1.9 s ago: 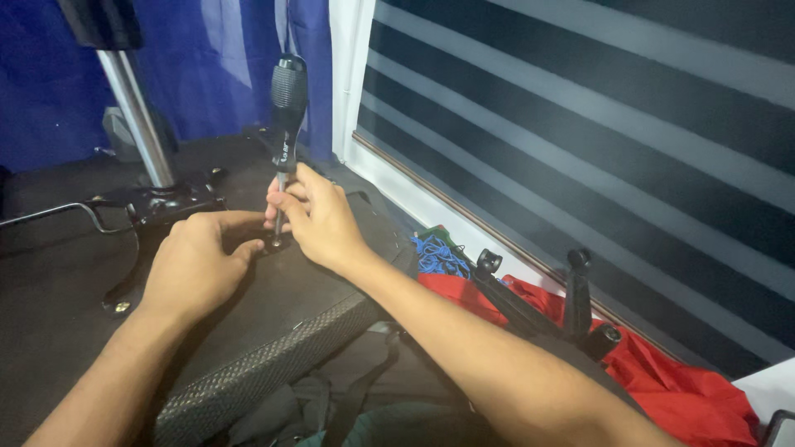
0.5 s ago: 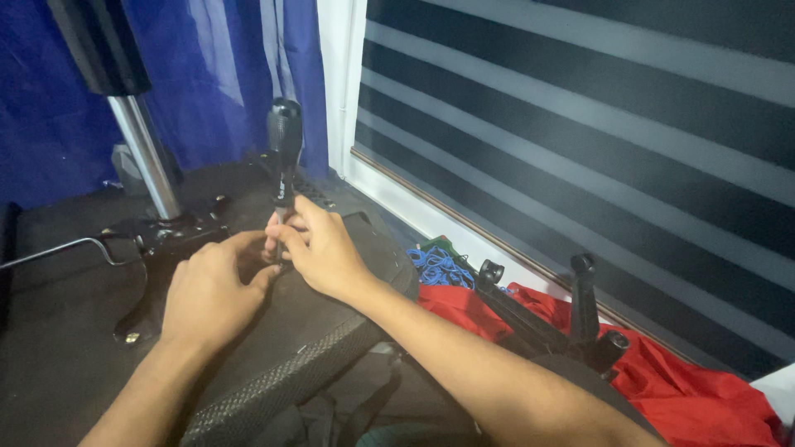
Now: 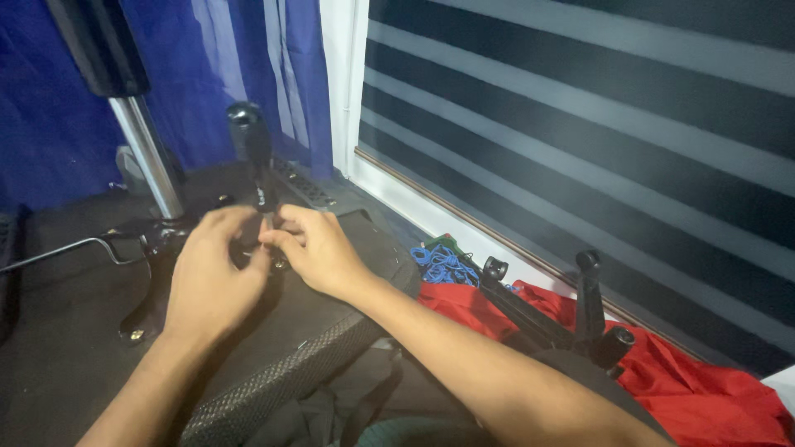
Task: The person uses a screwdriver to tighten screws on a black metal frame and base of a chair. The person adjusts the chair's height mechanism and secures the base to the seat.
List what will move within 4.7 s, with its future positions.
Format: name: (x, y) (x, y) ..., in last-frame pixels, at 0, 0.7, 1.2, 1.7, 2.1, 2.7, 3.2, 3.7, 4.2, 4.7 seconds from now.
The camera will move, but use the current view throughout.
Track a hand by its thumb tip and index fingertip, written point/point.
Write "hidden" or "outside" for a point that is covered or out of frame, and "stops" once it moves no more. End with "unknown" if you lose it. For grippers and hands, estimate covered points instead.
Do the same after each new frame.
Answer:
black-handled screwdriver: (260, 176) (248, 185) (269, 199) (268, 183) (295, 198) (285, 200) (270, 168) (315, 173) (287, 166) (271, 186)
left hand: (260, 247)/(253, 204) (252, 34)/(264, 88) (247, 53)/(270, 61) (286, 50)/(295, 107) (325, 64)/(345, 109) (303, 46)/(319, 102) (247, 53)/(280, 77) (244, 163)/(258, 156) (266, 82)/(283, 81) (266, 53)/(284, 109)
right hand: (268, 230)/(267, 233) (265, 241)/(263, 246) (274, 247)/(270, 249) (273, 253)/(276, 251) (277, 244)/(273, 244) (270, 245)/(270, 239) (272, 240)/(271, 240) (286, 228)/(286, 227) (278, 238)/(280, 235) (276, 243)/(276, 239)

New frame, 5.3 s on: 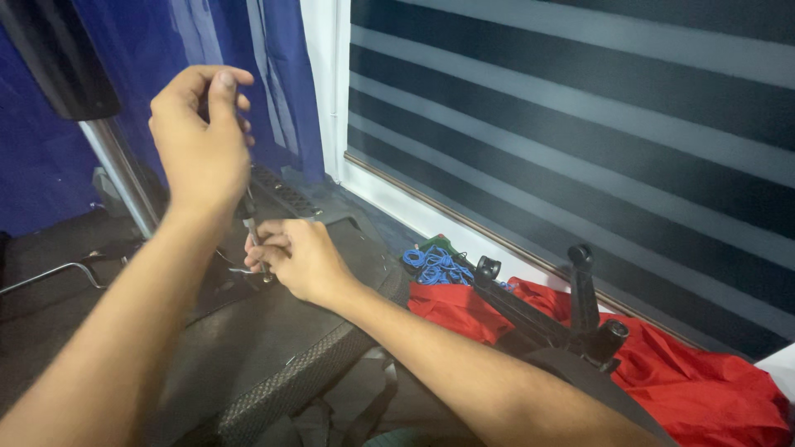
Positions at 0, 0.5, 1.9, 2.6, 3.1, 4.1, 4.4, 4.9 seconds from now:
black-handled screwdriver: (246, 206) (248, 193) (253, 229) (253, 207) (253, 215) (244, 201) (234, 184) (193, 186)
left hand: (223, 70)/(253, 91) (245, 63)/(272, 103) (224, 67)/(251, 92) (248, 74)/(271, 85) (234, 65)/(250, 96) (202, 69)/(238, 98) (212, 79)/(242, 82) (164, 85)/(192, 77)
right hand: (255, 249)/(250, 251) (254, 253)/(239, 234) (251, 256)/(252, 253) (254, 256)/(252, 257) (247, 256)/(251, 250) (245, 257)/(253, 248) (247, 216)/(253, 173) (199, 155)/(160, 87)

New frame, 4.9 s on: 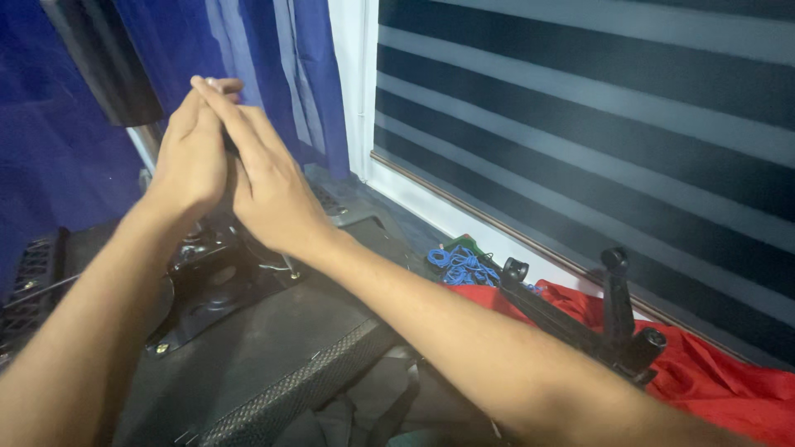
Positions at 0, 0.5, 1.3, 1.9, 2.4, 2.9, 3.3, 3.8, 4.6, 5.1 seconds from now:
black-handled screwdriver: (231, 186) (238, 186) (276, 198) (275, 198) (266, 204) (275, 200) (275, 205) (330, 123) (257, 217) (259, 225)
left hand: (207, 91)/(233, 83) (199, 117)/(230, 105) (266, 133)/(231, 91) (263, 121)/(245, 98) (222, 136)/(215, 109) (245, 262)/(247, 230) (286, 279)/(280, 260) (286, 279)/(283, 263) (261, 250)/(240, 215) (276, 224)/(248, 212)
right hand: (238, 157)/(205, 92) (231, 176)/(201, 109) (266, 142)/(242, 99) (247, 140)/(255, 108) (236, 163)/(217, 104) (235, 138)/(253, 115) (239, 147)/(237, 119) (297, 122)/(327, 63) (256, 230)/(247, 195) (275, 235)/(257, 202)

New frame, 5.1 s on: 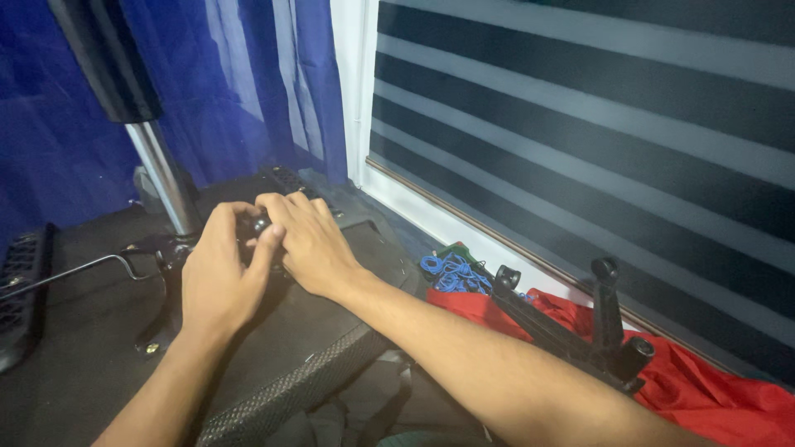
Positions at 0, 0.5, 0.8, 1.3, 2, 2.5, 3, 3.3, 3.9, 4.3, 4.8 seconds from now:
left hand: (278, 227)/(251, 214) (252, 230)/(249, 201) (270, 242)/(251, 212) (259, 235)/(240, 211) (253, 227)/(228, 206) (241, 231)/(230, 201) (243, 223)/(215, 205) (245, 233)/(239, 202) (258, 225)/(239, 209) (247, 228)/(233, 208) (268, 227)/(245, 211)

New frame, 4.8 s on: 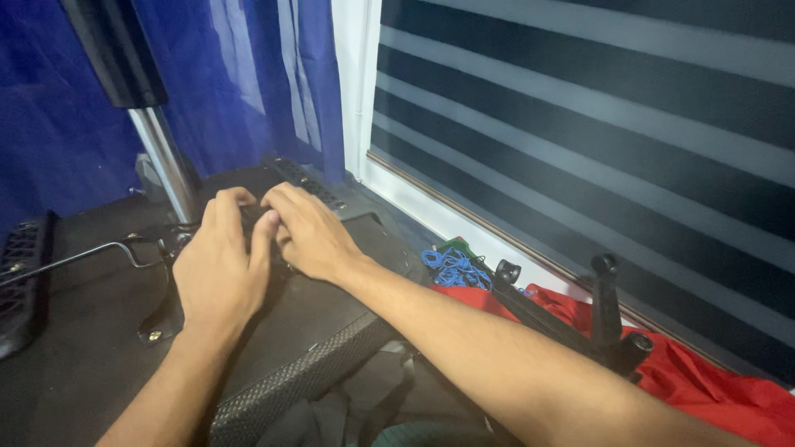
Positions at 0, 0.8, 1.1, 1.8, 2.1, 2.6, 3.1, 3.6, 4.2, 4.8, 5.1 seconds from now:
black-handled screwdriver: (257, 217) (267, 215) (262, 217) (272, 214) (266, 217) (281, 213) (359, 163) (345, 153) (338, 166) (329, 174) (332, 188)
left hand: (270, 215)/(247, 198) (255, 223)/(251, 193) (270, 220)/(246, 198) (261, 220)/(251, 195) (271, 221)/(248, 205) (271, 223)/(253, 189) (290, 255)/(294, 222) (287, 254)/(299, 246) (301, 235)/(299, 198) (335, 219)/(315, 153) (330, 225)/(316, 159)
right hand: (283, 228)/(266, 203) (278, 223)/(273, 197) (283, 221)/(266, 197) (278, 221)/(271, 196) (282, 231)/(271, 204) (288, 224)/(282, 199) (345, 165)/(389, 127) (336, 160)/(353, 123) (341, 167)/(337, 131) (329, 181)/(327, 147) (323, 184)/(323, 155)

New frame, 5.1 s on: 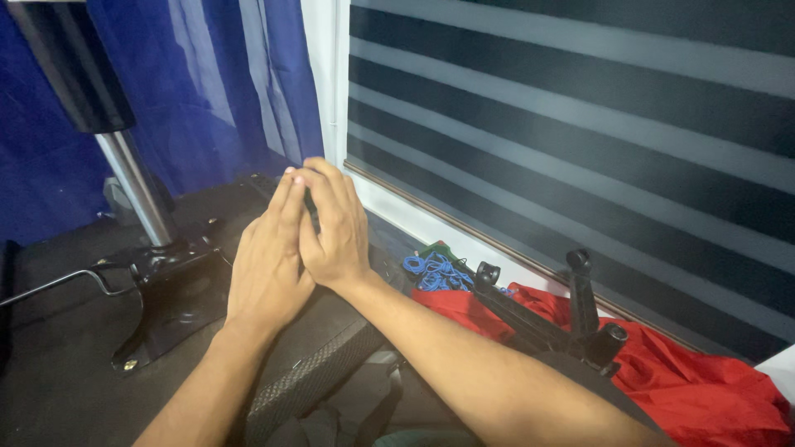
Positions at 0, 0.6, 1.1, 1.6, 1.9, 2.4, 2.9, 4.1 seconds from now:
black-handled screwdriver: (309, 205) (316, 210) (306, 195) (309, 171) (315, 169) (303, 163) (310, 154) (307, 156)
left hand: (309, 241)/(291, 176) (286, 251)/(274, 220) (282, 237)/(278, 204) (301, 243)/(292, 195) (297, 245)/(293, 200) (281, 252)/(302, 216) (285, 248)/(301, 223) (283, 250)/(302, 227)
right hand: (300, 201)/(299, 172) (308, 190)/(298, 166) (310, 148)/(298, 131) (299, 127)/(298, 125) (293, 110)/(298, 119) (269, 106)/(274, 119) (304, 110)/(305, 119) (287, 114)/(295, 115)

